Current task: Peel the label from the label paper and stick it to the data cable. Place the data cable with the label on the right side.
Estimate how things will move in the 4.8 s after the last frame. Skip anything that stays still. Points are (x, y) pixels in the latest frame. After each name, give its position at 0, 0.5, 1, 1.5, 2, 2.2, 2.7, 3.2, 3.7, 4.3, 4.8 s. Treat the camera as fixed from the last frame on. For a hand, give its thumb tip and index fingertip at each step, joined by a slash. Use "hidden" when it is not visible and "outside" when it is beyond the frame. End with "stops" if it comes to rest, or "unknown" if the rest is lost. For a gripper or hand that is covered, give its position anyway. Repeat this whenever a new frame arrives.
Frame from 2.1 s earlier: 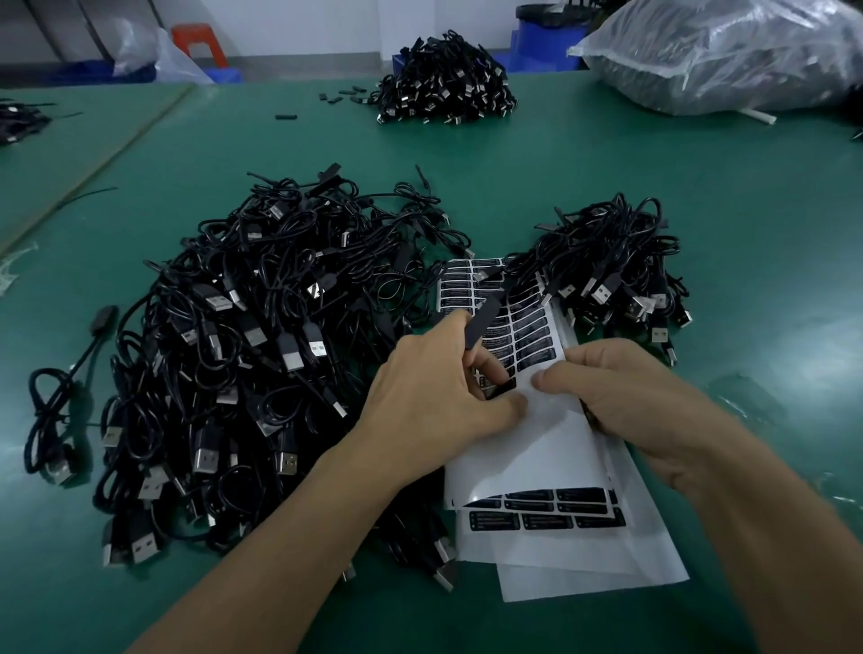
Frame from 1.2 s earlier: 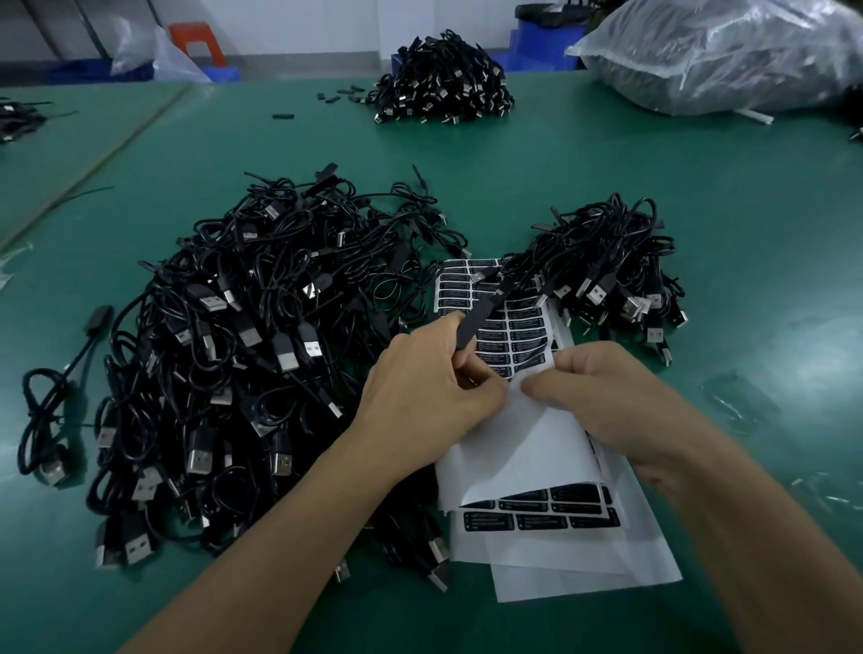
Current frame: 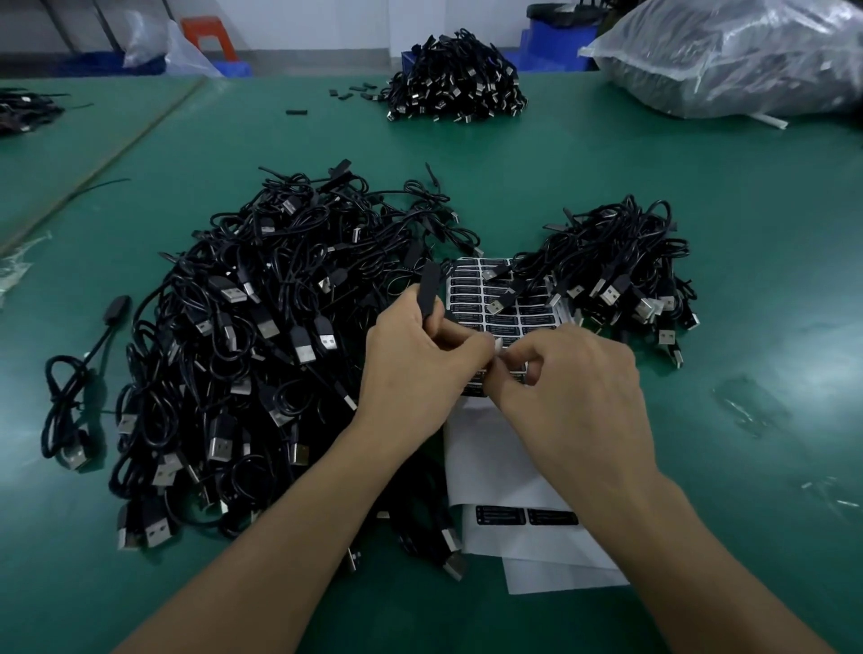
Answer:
black USB data cable: (427, 297) (463, 291) (507, 319) (511, 330) (511, 333) (511, 335) (512, 339) (505, 337) (503, 339) (518, 340) (468, 332)
small black label: (498, 347) (518, 317) (524, 304) (522, 313) (518, 316) (518, 317) (519, 319) (510, 319) (513, 316) (521, 333) (465, 240)
left hand: (489, 340)/(436, 330) (463, 310)/(494, 342) (501, 332)/(513, 314) (507, 344)/(504, 322) (509, 347)/(504, 328) (517, 347)/(510, 328) (518, 349)/(516, 328) (505, 344)/(512, 337) (502, 346)/(513, 339) (515, 345)/(518, 364) (480, 236)/(510, 266)
right hand: (483, 352)/(492, 366) (526, 319)/(520, 331) (526, 311)/(517, 314) (528, 308)/(524, 313) (522, 316)/(521, 321) (522, 315)/(522, 320) (522, 316)/(523, 324) (510, 322)/(510, 328) (508, 321)/(545, 316) (527, 307)/(523, 329) (419, 417)/(438, 342)

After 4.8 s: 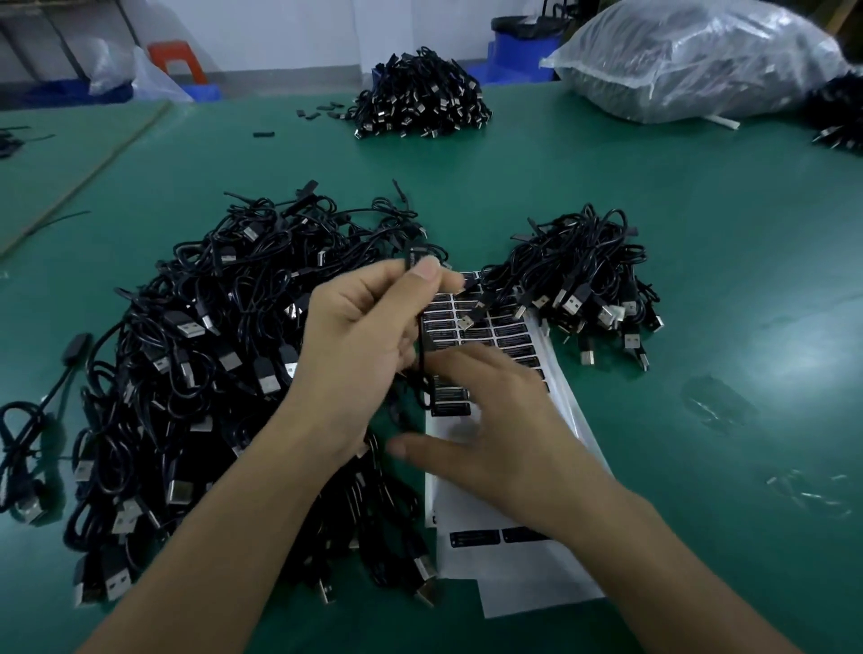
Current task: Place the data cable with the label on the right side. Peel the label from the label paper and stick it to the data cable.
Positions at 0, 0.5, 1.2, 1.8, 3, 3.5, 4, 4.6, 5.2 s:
black USB data cable: (422, 357) (513, 263) (569, 235) stops
black USB data cable: hidden hidden hidden (286, 292) (448, 316) (425, 305) (472, 304) (383, 361) (476, 321)
white sheet of black labels: (472, 344) (472, 344) (472, 344) (472, 344) (472, 344) (472, 344) (472, 344) (472, 344) (493, 398)
small black label: (419, 262) (392, 180) hidden hidden hidden hidden hidden hidden hidden
left hand: (433, 258)/(465, 286) (289, 226)/(358, 243) (392, 310)/(392, 315) (313, 321)/(260, 288) (436, 304)/(444, 269) (410, 332)/(445, 306) (306, 270)/(300, 213) (330, 218)/(375, 252) (477, 332)/(458, 349)
right hand: (388, 440)/(406, 362) (487, 292)/(526, 216) (581, 217)/(625, 172) (510, 333)/(494, 330) (433, 369)/(449, 287) (426, 375)/(446, 293) (469, 332)/(456, 306) (412, 409)/(391, 354) (496, 373)/(534, 337)

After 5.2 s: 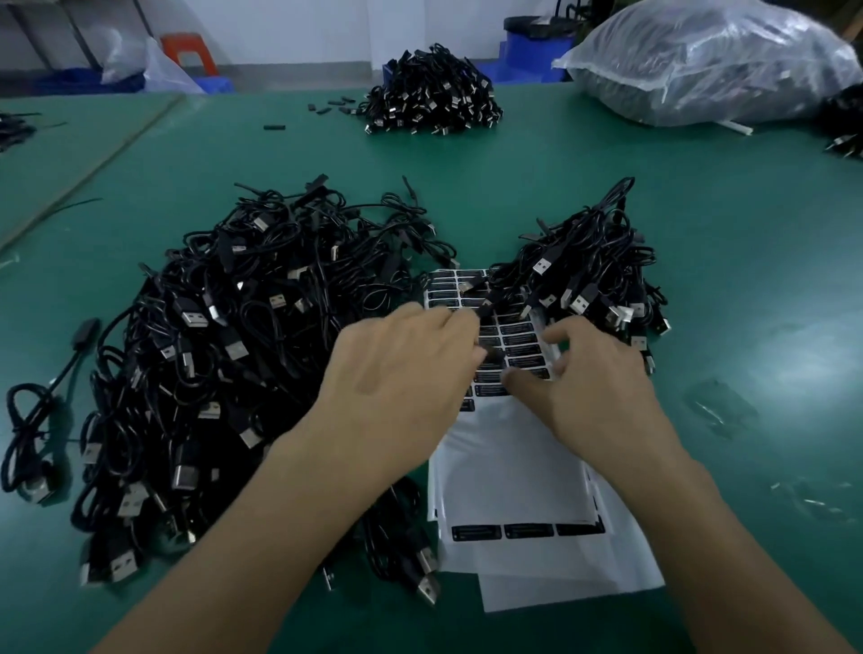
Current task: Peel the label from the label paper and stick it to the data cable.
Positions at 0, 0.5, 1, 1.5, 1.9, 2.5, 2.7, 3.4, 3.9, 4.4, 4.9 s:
black USB data cable: (483, 318) (449, 338) (447, 323) (428, 318) (436, 331) (437, 329) (437, 330) (411, 305) (409, 313) (433, 322) (446, 335)
white sheet of black labels: (496, 395) (504, 400) (501, 397) (497, 387) (486, 395) (484, 379) (484, 384) (490, 370) (489, 371) stops
small black label: (465, 405) (465, 405) (465, 405) (465, 405) (465, 405) (450, 390) (447, 397) (441, 371) (443, 381) (445, 385) (448, 389)
left hand: (483, 329)/(463, 345) (446, 342)/(431, 371) (440, 320)/(438, 362) (445, 360)/(414, 359) (464, 425)/(426, 375) (457, 399)/(423, 370) (466, 417)/(422, 374) (471, 376)/(397, 343) (451, 398)/(397, 349) (458, 392)/(409, 363) (458, 397)/(419, 375)
right hand: (500, 371)/(539, 336) (493, 389)/(548, 351) (501, 370)/(538, 370) (508, 387)/(523, 309) (475, 409)/(492, 335) (491, 403)/(499, 342) (471, 398)/(493, 331) (500, 384)/(510, 289) (495, 384)/(505, 288) (489, 385)/(511, 293) (483, 378)/(522, 290)

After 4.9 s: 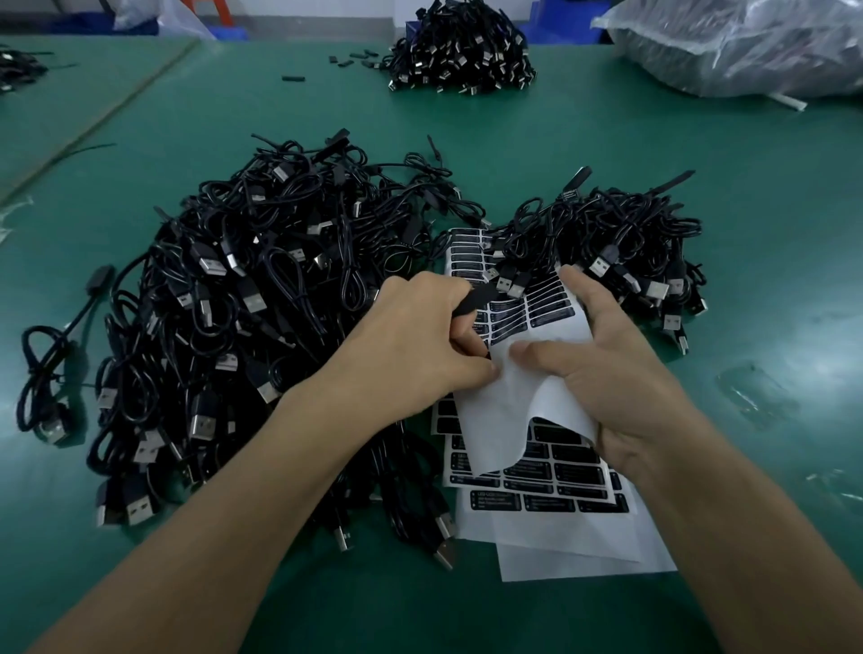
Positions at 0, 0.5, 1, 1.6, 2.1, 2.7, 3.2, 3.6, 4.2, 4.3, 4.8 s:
black USB data cable: (472, 301) (479, 301) (402, 241) (432, 253) (437, 256) (443, 248) (500, 300) (499, 326) (494, 321) stops
white sheet of black labels: (510, 348) (510, 347) (517, 356) (514, 367) stops
small black label: (481, 353) (479, 349) (468, 315) (484, 333) (489, 326) (512, 307) (519, 284) (518, 286) (507, 302) stops
left hand: (480, 367)/(442, 341) (472, 341)/(447, 335) (441, 306)/(397, 276) (482, 321)/(427, 288) (476, 312)/(431, 290) (445, 270)/(448, 303) (494, 310)/(499, 313) (504, 355)/(509, 321) (502, 346)/(497, 314) stops
right hand: (507, 349)/(553, 260) (505, 350)/(552, 262) (508, 367)/(560, 273) (481, 340)/(488, 338) (476, 332)/(480, 332) (512, 314)/(508, 330) (511, 300)/(511, 298) (515, 298)/(509, 300) (505, 304)/(503, 309) stops

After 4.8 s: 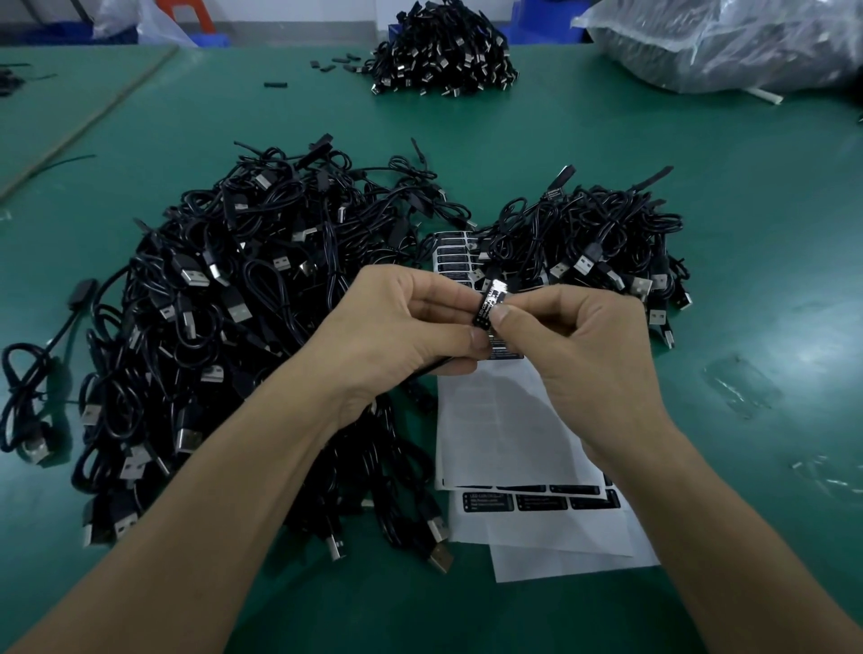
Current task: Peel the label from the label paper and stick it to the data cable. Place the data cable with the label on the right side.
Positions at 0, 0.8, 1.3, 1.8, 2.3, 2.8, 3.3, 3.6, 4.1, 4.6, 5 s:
black USB data cable: (480, 324) (483, 329) (483, 330) (478, 346) (479, 348) (479, 348) (473, 360) (483, 368) (479, 368) (452, 346) (411, 349)
small black label: (491, 303) (494, 305) (494, 305) (493, 302) (495, 303) (493, 301) (502, 297) (506, 311) (493, 324) (468, 263) (386, 195)
left hand: (491, 351)/(487, 316) (501, 349)/(490, 318) (502, 356)/(491, 321) (489, 330)/(486, 321) (488, 335)/(488, 325) (486, 336)/(496, 331) (490, 340)/(492, 331) (527, 335)/(512, 333) (492, 350)/(500, 355) (490, 286)/(480, 295) (373, 155)/(402, 203)
right hand: (489, 306)/(490, 308) (493, 307)/(491, 308) (493, 309)/(495, 313) (493, 309)/(491, 312) (492, 313)/(493, 318) (494, 315)/(542, 303) (493, 297)/(492, 302) (507, 281)/(496, 307) (499, 287)/(487, 314) (491, 283)/(467, 285) (388, 388)/(384, 365)

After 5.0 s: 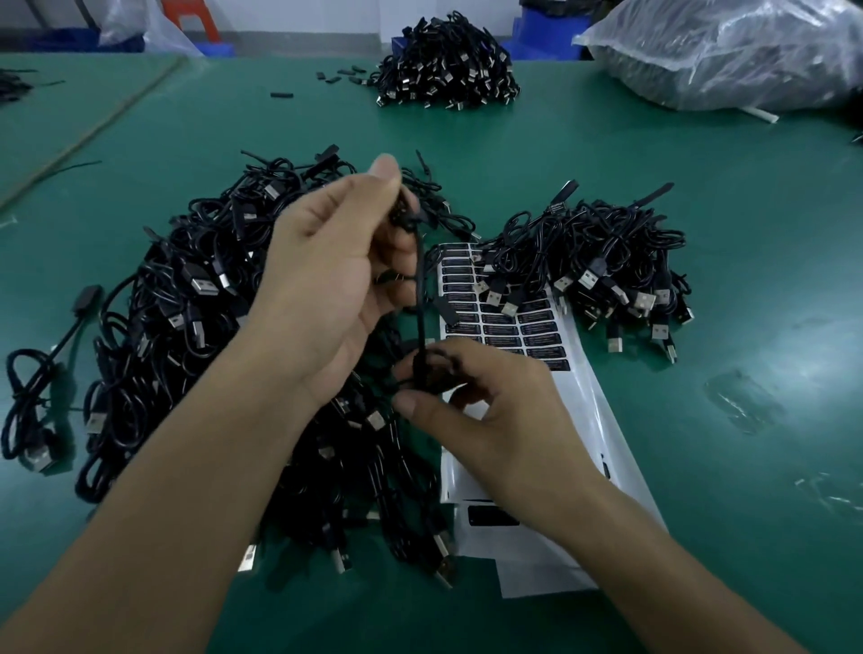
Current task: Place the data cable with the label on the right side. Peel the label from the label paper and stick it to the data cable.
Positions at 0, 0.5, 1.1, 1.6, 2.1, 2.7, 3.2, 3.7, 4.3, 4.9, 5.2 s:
black USB data cable: (422, 361) (622, 206) (595, 230) stops
black USB data cable: hidden hidden hidden (348, 262) (432, 297) (498, 310) (511, 326) (502, 305) (517, 302) (522, 311) (525, 314)
white sheet of black labels: (519, 344) (519, 344) (519, 344) (519, 344) (519, 344) (519, 344) (514, 373) (514, 369) (537, 370) (546, 386) (546, 389)
left hand: (388, 170)/(416, 217) (357, 217)/(376, 220) (375, 290)/(357, 248) (335, 252)/(349, 241) (369, 251)/(378, 284) (497, 290)/(472, 351) (495, 326)/(488, 352) (487, 313)/(488, 334) (527, 345)/(507, 338) (556, 352)/(510, 345) (552, 349)/(511, 346)
right hand: (398, 399)/(393, 376) (609, 182)/(611, 193) (562, 248)/(550, 245) (500, 332)/(486, 331) (507, 316)/(530, 251) (510, 329)/(514, 302) (558, 353)/(579, 365) (535, 349)/(551, 364) (552, 362)/(549, 369) (549, 354)/(540, 369) (546, 356)/(539, 373)

